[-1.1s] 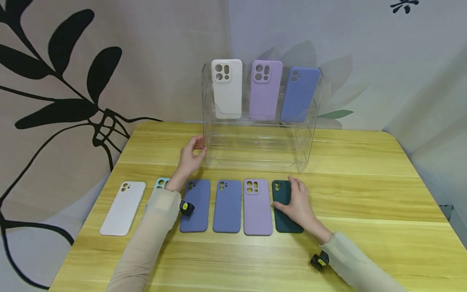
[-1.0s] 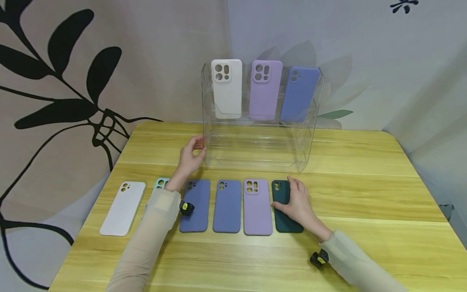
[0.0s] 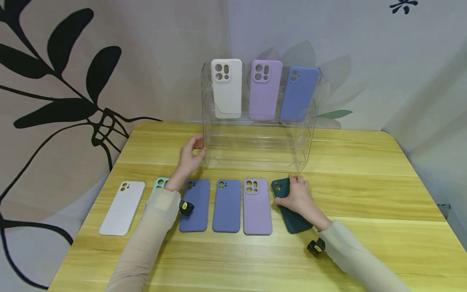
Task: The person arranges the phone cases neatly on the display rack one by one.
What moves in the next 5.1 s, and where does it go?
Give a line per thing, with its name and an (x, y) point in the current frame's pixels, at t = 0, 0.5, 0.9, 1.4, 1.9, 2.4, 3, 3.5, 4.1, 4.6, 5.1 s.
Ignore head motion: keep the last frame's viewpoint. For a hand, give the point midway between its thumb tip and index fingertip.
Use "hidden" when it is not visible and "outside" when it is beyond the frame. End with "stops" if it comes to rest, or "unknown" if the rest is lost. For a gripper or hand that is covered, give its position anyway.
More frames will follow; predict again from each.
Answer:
dark green phone case: (291, 205) (290, 195) (285, 183) (272, 168) (255, 151) (238, 127) (232, 110) (228, 116) (225, 120) stops
right hand: (279, 186) (279, 175) (276, 164) (261, 149) (245, 132) (231, 108) (228, 94) (223, 101) (218, 105) (219, 106) (233, 115)

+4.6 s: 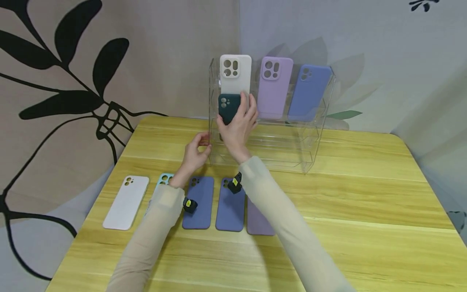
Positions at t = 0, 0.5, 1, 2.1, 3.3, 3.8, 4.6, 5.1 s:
left hand: (206, 140) (206, 140) (206, 140) (206, 140) (206, 141) (179, 157) (136, 180) (135, 184)
right hand: (226, 103) (240, 112) (262, 125) (317, 130) (317, 123) stops

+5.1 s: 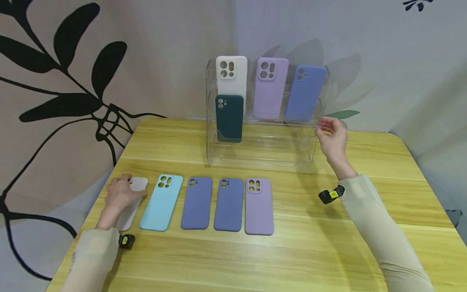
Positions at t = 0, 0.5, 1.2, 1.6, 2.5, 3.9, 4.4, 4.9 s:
white phone case with small camera cutout: (127, 204) (135, 194) (174, 176) (193, 166) (255, 121) (267, 115) (266, 119) (266, 120)
left hand: (134, 184) (141, 174) (178, 154) (197, 146) (253, 101) (270, 98) (269, 102) (268, 103)

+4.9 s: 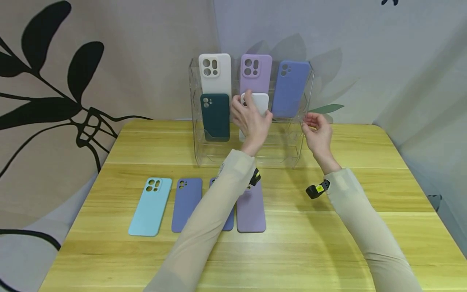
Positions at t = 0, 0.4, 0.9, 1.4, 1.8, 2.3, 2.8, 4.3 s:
turquoise phone case: (150, 207) (150, 207) (150, 207) (150, 207) (150, 207) (150, 207) (149, 206) (185, 186)
left hand: (254, 100) (253, 102) (240, 119) (218, 145) (189, 159) (161, 174) (158, 180) (191, 161)

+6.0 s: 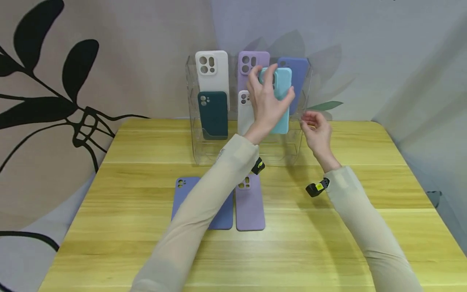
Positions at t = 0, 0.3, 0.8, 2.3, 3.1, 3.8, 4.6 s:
turquoise phone case: (276, 101) (281, 98) (286, 104) (284, 114) stops
left hand: (280, 76) (286, 76) (292, 85) (290, 95) (286, 103) (252, 131) (201, 171)

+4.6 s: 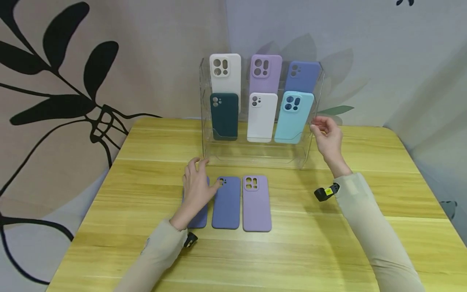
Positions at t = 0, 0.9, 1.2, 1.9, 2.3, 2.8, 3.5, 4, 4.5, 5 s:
slate blue phone case: (194, 202) (194, 202) (195, 202) (196, 195) (204, 185) (220, 170) (237, 144) (229, 131) (230, 138) (229, 141)
left hand: (210, 170) (197, 185) (199, 184) (201, 177) (208, 167) (224, 152) (240, 127) (232, 117) (232, 123) (232, 127)

